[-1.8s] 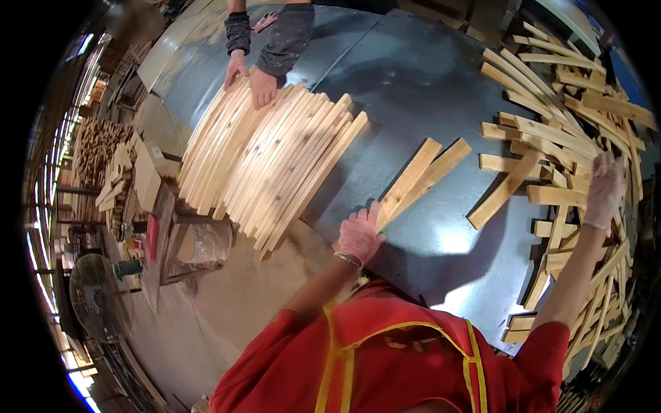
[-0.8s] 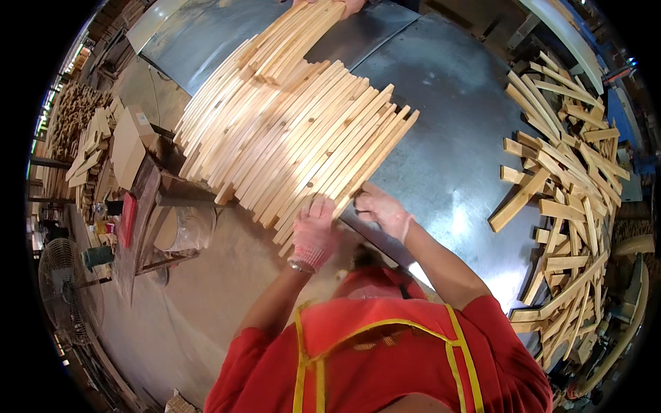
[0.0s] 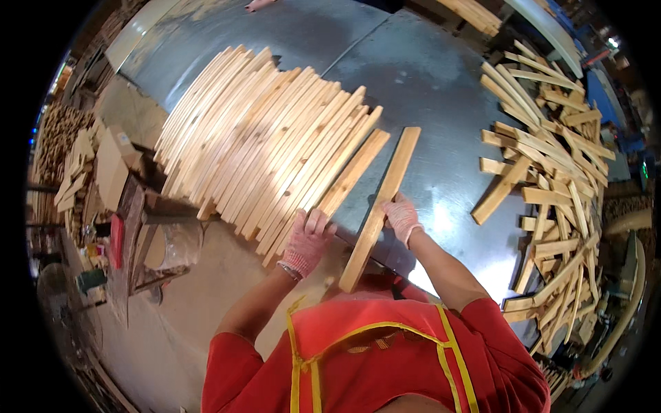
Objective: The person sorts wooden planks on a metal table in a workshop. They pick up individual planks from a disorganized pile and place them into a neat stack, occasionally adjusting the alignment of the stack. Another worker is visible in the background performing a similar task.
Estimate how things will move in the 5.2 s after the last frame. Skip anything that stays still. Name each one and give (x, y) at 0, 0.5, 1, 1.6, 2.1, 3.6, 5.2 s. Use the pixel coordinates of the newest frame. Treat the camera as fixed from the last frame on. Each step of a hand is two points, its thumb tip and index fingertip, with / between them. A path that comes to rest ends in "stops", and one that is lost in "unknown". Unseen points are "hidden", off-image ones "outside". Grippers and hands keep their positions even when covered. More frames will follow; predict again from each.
light wooden plank: (347, 180) (337, 167) (337, 167) (337, 167) (337, 167) (337, 167) hidden
light wooden plank with a knot: (382, 206) (404, 193) (554, 265) (554, 265) (508, 264) (395, 184) (358, 180)
curved tan wooden plank: (502, 189) (502, 189) (502, 189) (432, 201) (342, 167) (259, 163) (320, 169)
left hand: (323, 237)/(331, 223) (369, 246)/(373, 224) (403, 271)/(410, 248) (399, 238)/(389, 217) (311, 218)/(307, 196) (203, 217)/(221, 220) (370, 222)/(367, 195)
right hand: (381, 204)/(382, 200) (392, 217)/(397, 207) (535, 196)/(530, 198) (403, 241)/(401, 225) (509, 272)/(514, 248) (407, 192)/(407, 184) (514, 281)/(525, 282)

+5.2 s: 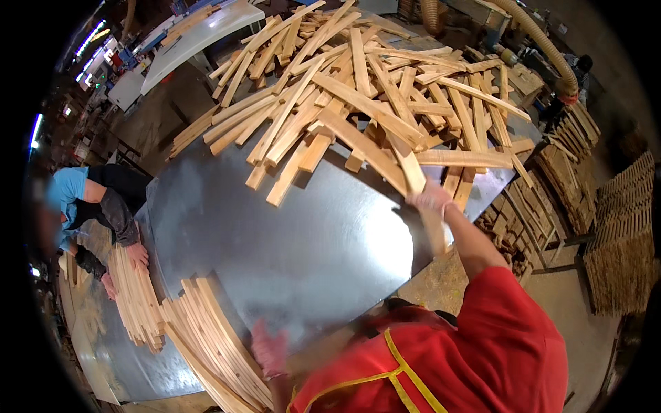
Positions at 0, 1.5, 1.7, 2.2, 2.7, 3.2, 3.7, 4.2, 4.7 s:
long wooden plank: (411, 172) (295, 158) (287, 11) hidden hidden hidden hidden hidden hidden
curved light wooden plank: (362, 148) (362, 148) (348, 141) (323, 154) stops
pale wooden plank: hidden (391, 118) (391, 118) (386, 126) (342, 191) (297, 252) (313, 228) (327, 214) (325, 235)
tan wooden plank: hidden (374, 170) (374, 170) (374, 170) (374, 170) (342, 211) (351, 200) stops
flat tan wooden plank: (465, 159) (465, 159) (465, 159) (465, 159) (401, 213) stops
light wooden plank: hidden hidden hidden hidden (429, 105) (429, 105) (429, 105) (446, 101) (458, 121)
left hand: (281, 331)/(261, 320) (271, 363)/(246, 356) (289, 342)/(264, 330) (331, 304)/(306, 287) (332, 269)/(311, 250) (312, 328)/(313, 316) (339, 323)/(333, 312) (329, 261)/(311, 250) (327, 282)/(314, 265)
right hand: (408, 200)/(421, 178) (324, 257)/(314, 241) (352, 94)/(356, 86) (363, 157)/(364, 155) (364, 263)/(358, 252) (353, 248)/(343, 245) (330, 297)/(334, 297) (445, 105)/(456, 98) (455, 150)/(459, 147)

